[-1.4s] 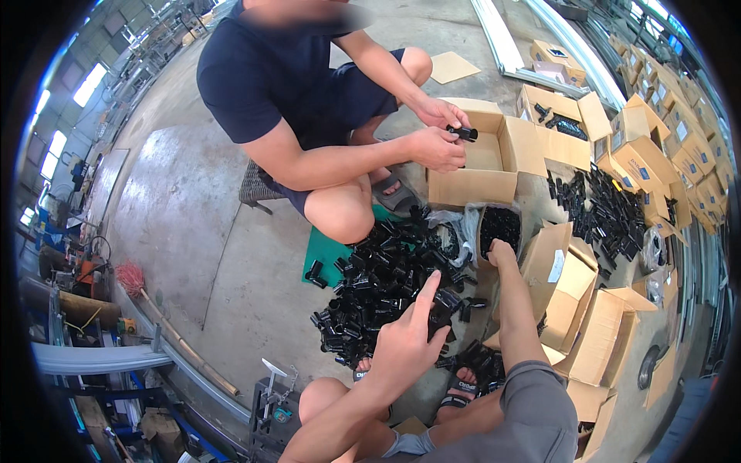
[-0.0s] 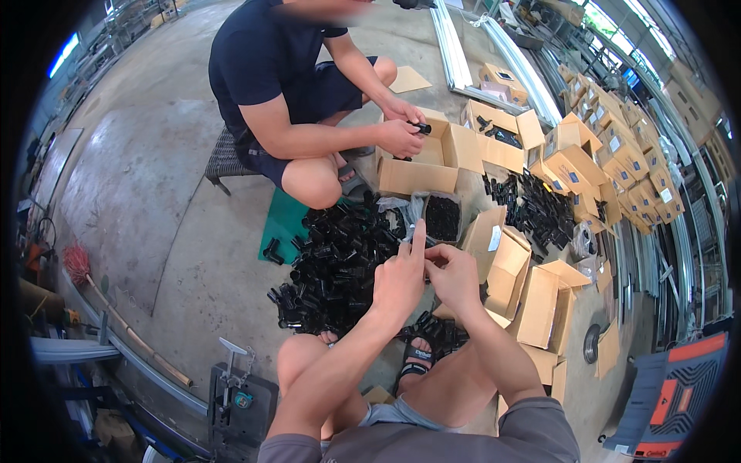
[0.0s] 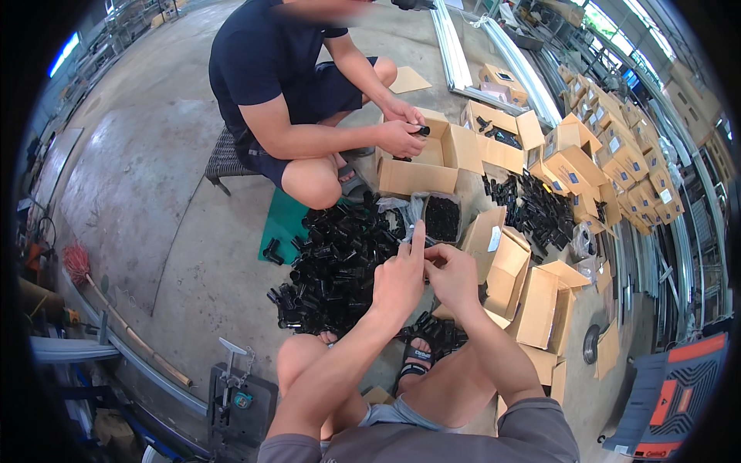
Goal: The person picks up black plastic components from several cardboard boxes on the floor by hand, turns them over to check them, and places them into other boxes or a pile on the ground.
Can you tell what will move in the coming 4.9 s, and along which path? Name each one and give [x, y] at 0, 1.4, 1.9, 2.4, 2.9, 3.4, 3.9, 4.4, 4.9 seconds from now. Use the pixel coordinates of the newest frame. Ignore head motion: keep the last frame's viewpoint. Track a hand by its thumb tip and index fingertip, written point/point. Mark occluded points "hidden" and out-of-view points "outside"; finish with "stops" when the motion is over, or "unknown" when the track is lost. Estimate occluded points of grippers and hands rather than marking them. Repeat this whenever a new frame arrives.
black pipe joint clamp: [426, 271] [424, 251] [424, 247] [415, 248] [362, 226] [361, 229] [362, 224] [399, 225] [419, 243]
left hand: [415, 268]/[415, 223] [416, 267]/[414, 236] [419, 270]/[413, 244] [411, 255]/[405, 249] [357, 235]/[356, 228] [357, 238]/[353, 233] [360, 234]/[355, 227] [400, 246]/[386, 231] [418, 263]/[406, 246]
right hand: [423, 260]/[424, 255] [420, 263]/[424, 258] [428, 247]/[441, 232] [448, 228]/[435, 227] [414, 225]/[412, 224] [395, 230]/[395, 232] [394, 214]/[398, 210] [418, 236]/[417, 227] [436, 254]/[436, 240]

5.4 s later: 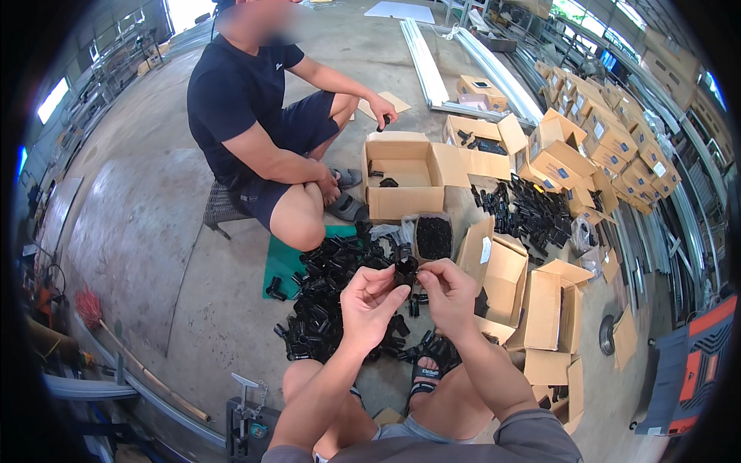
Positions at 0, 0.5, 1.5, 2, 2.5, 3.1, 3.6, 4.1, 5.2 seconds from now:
black pipe joint clamp: [405, 270] [407, 273] [459, 309] hidden hidden hidden hidden hidden hidden
black pipe joint clamp: hidden hidden hidden hidden hidden [489, 279] [403, 285] [403, 277] [418, 297]
left hand: [406, 290]/[393, 275] [408, 291]/[395, 279] [449, 321]/[438, 282] [430, 320]/[419, 278] [426, 322]/[419, 281] [431, 308]/[433, 300] [397, 280]/[397, 264] [407, 288]/[398, 264] [418, 306]/[412, 281]
right hand: [422, 273]/[421, 272] [422, 281]/[427, 272] [465, 285]/[467, 286] [490, 308]/[494, 312] [481, 295]/[483, 292] [490, 290]/[494, 283] [418, 287]/[416, 277] [406, 279]/[404, 276] [418, 288]/[421, 272]

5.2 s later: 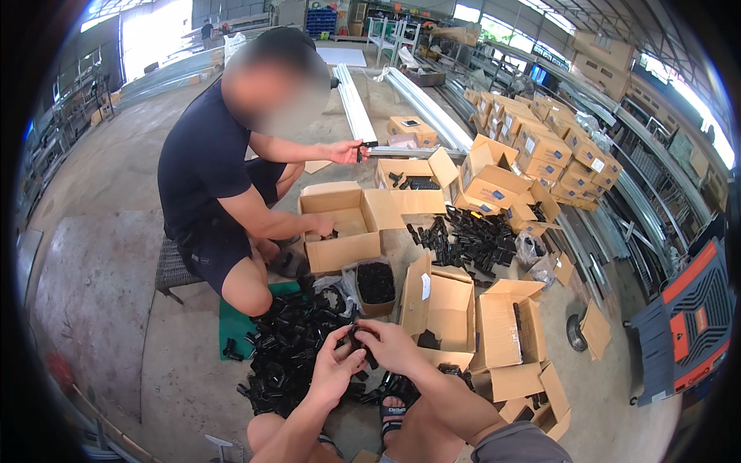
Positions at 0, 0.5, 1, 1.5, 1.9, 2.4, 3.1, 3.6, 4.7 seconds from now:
black pipe joint clamp: [361, 343] [362, 342] [364, 347] [366, 347] [364, 346] [361, 350] [353, 355] hidden [330, 336]
left hand: [362, 351]/[352, 328] [370, 358]/[355, 325] [372, 363]/[359, 326] [374, 364]/[361, 328] [373, 362]/[360, 327] [374, 367]/[362, 332] [358, 373]/[355, 334] [333, 365]/[322, 312] [322, 357]/[310, 305]
right hand: [359, 333]/[361, 318] [362, 329]/[360, 318] [361, 332]/[361, 324] [363, 333]/[364, 325] [364, 333]/[362, 324] [363, 339]/[361, 332] [394, 308]/[386, 304] [393, 287]/[394, 287] [340, 324]/[334, 323]

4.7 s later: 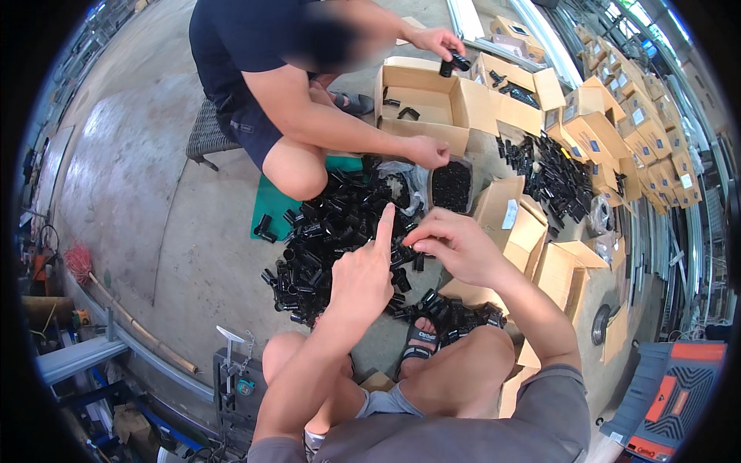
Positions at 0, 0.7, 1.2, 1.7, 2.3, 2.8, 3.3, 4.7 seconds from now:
black pipe joint clamp: [401, 253] [407, 270] [405, 265] [405, 246] [344, 214] [340, 212] [349, 214] [412, 237]
left hand: [380, 275]/[385, 206] [392, 286]/[397, 216] [391, 282]/[391, 210] [406, 267]/[391, 239] [340, 230]/[339, 217] [337, 228]/[328, 217] [347, 231]/[340, 218] [410, 263]/[399, 235]
right hand: [419, 243]/[411, 238] [405, 267]/[404, 262] [408, 271]/[404, 256] [445, 222]/[436, 206] [424, 192]/[425, 191] [400, 195]/[402, 196] [403, 199]/[406, 190] [437, 252]/[440, 239]

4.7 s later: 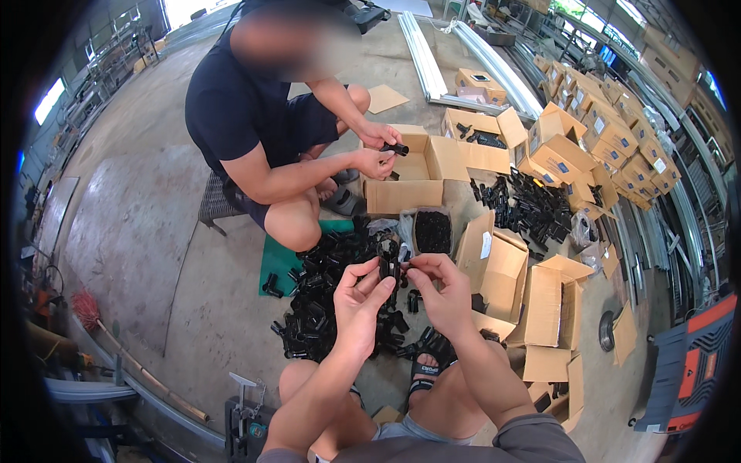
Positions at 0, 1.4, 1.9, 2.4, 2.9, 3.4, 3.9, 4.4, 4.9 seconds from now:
black pipe joint clamp: [390, 263] [401, 269] [400, 266] [400, 268] [398, 272] [405, 275] [451, 314] hidden hidden
left hand: [391, 282]/[380, 262] [401, 291]/[390, 270] [400, 290]/[389, 270] [399, 291]/[388, 270] [397, 292]/[385, 272] [401, 295]/[392, 275] [446, 325]/[444, 303] [422, 311]/[418, 290] [415, 309]/[415, 293]
right hand: [412, 272]/[413, 261] [418, 274]/[421, 271] [418, 273]/[422, 270] [414, 274]/[418, 274] [409, 276]/[415, 279] [409, 274]/[416, 271] [457, 300]/[462, 311] [489, 351]/[503, 357] [478, 297]/[483, 294]

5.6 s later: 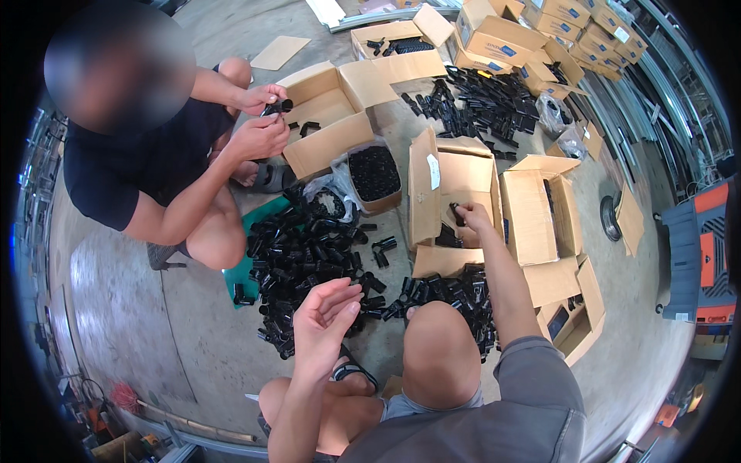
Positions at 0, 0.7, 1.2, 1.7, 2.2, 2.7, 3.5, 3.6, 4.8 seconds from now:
black pipe joint clamp: [457, 214] [340, 288] [312, 280] [328, 269] [350, 272] [339, 278] [347, 292] [347, 297] [318, 290]
left hand: [356, 305]/[348, 280] [333, 288]/[347, 268] [335, 295]/[304, 260] [336, 289]/[310, 248] [352, 292]/[336, 248] [353, 300]/[325, 254] [366, 312]/[344, 265] [369, 315]/[345, 268] [329, 304]/[315, 267]
right hand: [456, 206]/[456, 208] [372, 297]/[357, 296] [315, 277]/[318, 265] [340, 247]/[324, 237] [350, 240]/[337, 235] [347, 271]/[337, 246] [357, 280]/[349, 257] [353, 283]/[344, 262] [386, 183]/[386, 182]

